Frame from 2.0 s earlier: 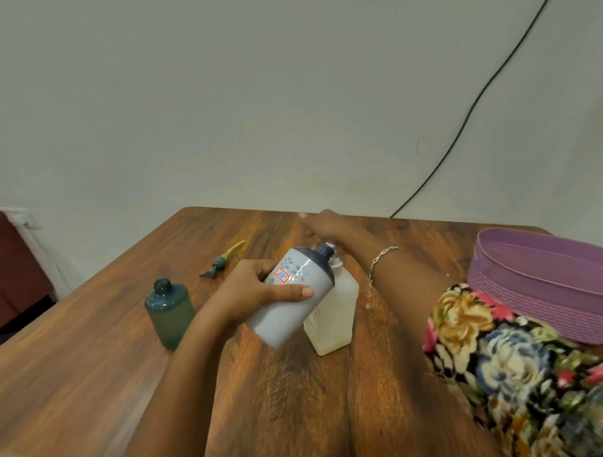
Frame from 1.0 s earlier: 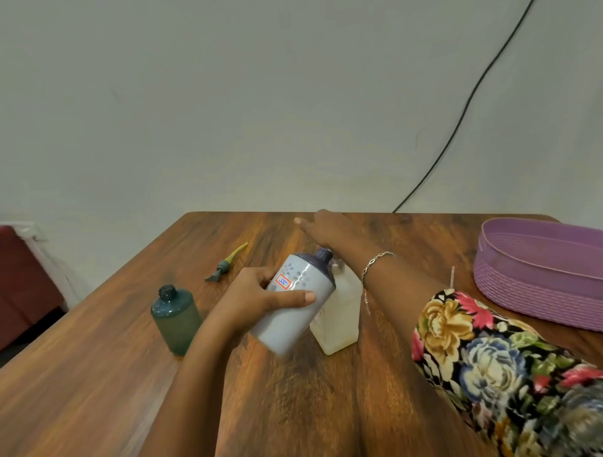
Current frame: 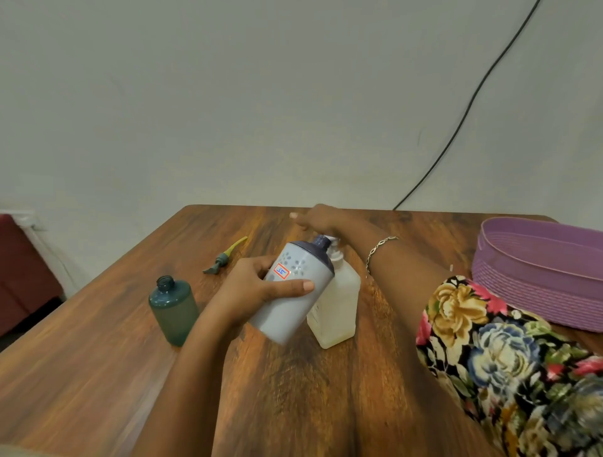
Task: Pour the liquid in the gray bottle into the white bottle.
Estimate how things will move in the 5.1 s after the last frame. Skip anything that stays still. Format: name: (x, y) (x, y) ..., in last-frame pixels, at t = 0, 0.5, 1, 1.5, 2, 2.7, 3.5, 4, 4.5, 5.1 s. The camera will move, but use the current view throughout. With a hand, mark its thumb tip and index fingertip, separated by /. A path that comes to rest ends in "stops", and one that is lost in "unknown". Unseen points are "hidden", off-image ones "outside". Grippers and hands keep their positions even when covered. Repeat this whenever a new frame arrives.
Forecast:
right hand: (289, 212)/(303, 225) (291, 201)/(308, 215) (292, 210)/(305, 222) (296, 220)/(309, 235) (297, 220)/(314, 226) (296, 211)/(309, 228) (294, 205)/(307, 219) (299, 203)/(302, 222) (298, 210)/(308, 221) (297, 210)/(302, 227)

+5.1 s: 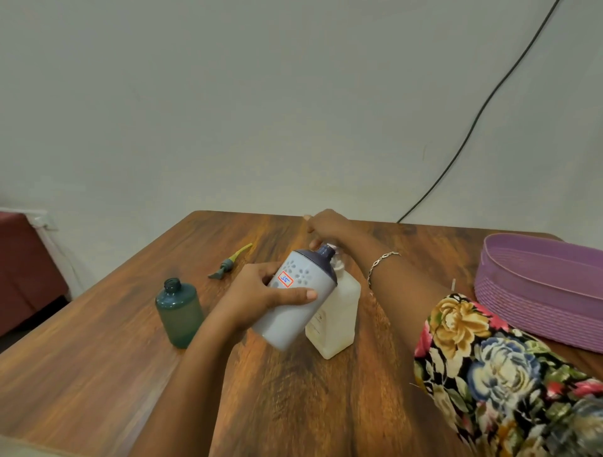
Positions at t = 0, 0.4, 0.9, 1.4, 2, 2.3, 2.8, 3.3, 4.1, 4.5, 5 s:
right hand: (303, 216)/(308, 233) (317, 228)/(319, 241) (318, 227)/(317, 234) (310, 218)/(310, 228) (305, 228)/(306, 241) (313, 243)/(313, 249) (313, 238)/(310, 242) (313, 234)/(313, 241) (312, 229)/(314, 241) (314, 233)/(316, 236) (314, 223)/(315, 231)

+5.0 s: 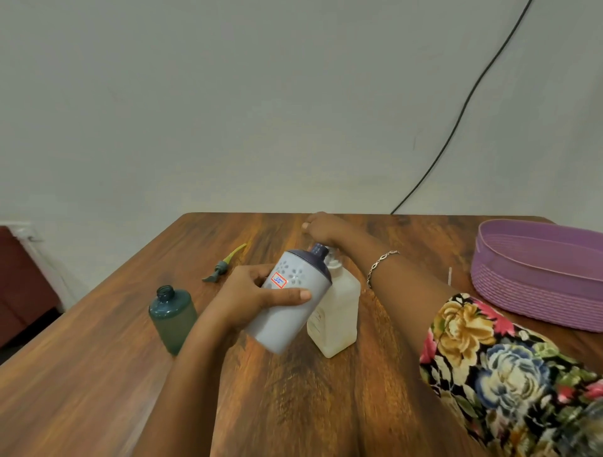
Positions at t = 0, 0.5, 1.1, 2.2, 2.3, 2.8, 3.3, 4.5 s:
left hand: (308, 295)/(299, 287) (305, 291)/(299, 284) (308, 291)/(299, 284) (314, 297)/(300, 289) (311, 293)/(300, 286) (327, 305)/(302, 292) (316, 299)/(298, 285) (316, 300)/(299, 288)

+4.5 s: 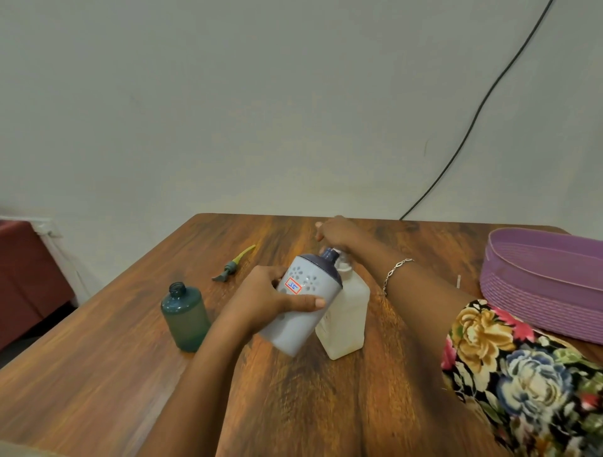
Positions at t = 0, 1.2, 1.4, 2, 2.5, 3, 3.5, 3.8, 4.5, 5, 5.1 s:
left hand: (323, 302)/(307, 289) (322, 303)/(306, 290) (322, 300)/(308, 286) (324, 298)/(309, 283) (322, 298)/(303, 287) (333, 302)/(311, 289) (325, 305)/(311, 292) (324, 301)/(308, 288) (333, 313)/(308, 292) (326, 301)/(308, 285) (324, 303)/(309, 285)
right hand: (319, 227)/(320, 235) (322, 237)/(312, 248) (321, 235)/(316, 242) (321, 235)/(320, 239) (317, 231)/(315, 233) (316, 236)/(319, 239) (317, 242)/(316, 249) (318, 238)/(312, 240) (318, 248)/(314, 253) (322, 234)/(311, 243) (324, 238)/(310, 245)

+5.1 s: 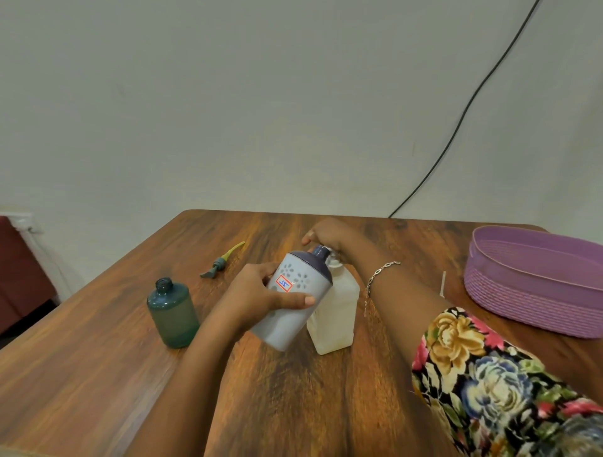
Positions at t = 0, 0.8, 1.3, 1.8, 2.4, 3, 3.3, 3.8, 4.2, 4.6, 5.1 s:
left hand: (314, 300)/(299, 283) (319, 303)/(299, 289) (311, 302)/(299, 287) (312, 304)/(297, 288) (317, 303)/(301, 286) (313, 299)/(301, 281) (314, 298)/(301, 282) (320, 306)/(301, 285) (322, 303)/(303, 281) (324, 309)/(302, 287) (317, 301)/(303, 282)
right hand: (314, 238)/(301, 244) (316, 241)/(308, 243) (311, 248)/(310, 245) (313, 244)/(316, 243) (316, 236)/(314, 239) (309, 225)/(309, 242) (305, 210)/(312, 235) (309, 236)/(311, 245) (290, 238)/(300, 260) (290, 241)/(304, 261) (293, 238)/(306, 254)

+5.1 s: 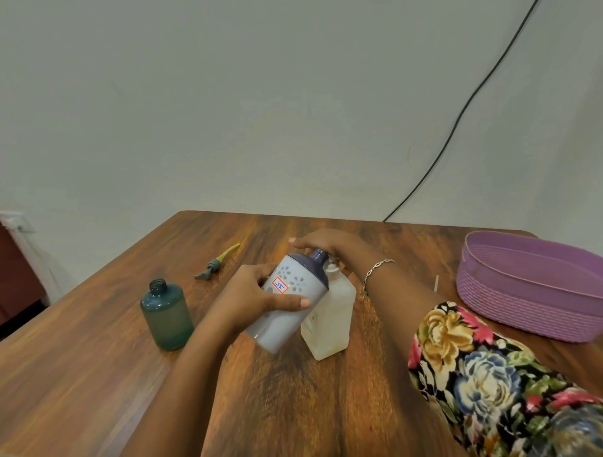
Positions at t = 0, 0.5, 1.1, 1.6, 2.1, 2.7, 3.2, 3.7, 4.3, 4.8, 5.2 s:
gray bottle with dark purple top: (289, 301) (286, 304) (288, 305) (288, 306) (286, 307) (284, 315) (285, 310) (288, 308) (288, 320) (292, 325) (290, 328)
left hand: (311, 302)/(298, 282) (308, 305)/(295, 283) (310, 310)/(298, 289) (306, 309)/(296, 287) (311, 311)/(296, 288) (299, 317)/(292, 296) (308, 318)/(293, 288) (310, 318)/(292, 283) (303, 332)/(293, 294) (307, 336)/(296, 296) (305, 340)/(295, 301)
right hand: (288, 238)/(301, 254) (289, 234)/(304, 251) (290, 231)/(306, 248) (287, 233)/(306, 251) (285, 230)/(303, 249) (284, 235)/(302, 256) (284, 230)/(301, 249) (282, 219)/(300, 257) (284, 233)/(300, 258) (288, 229)/(304, 259) (281, 227)/(296, 256)

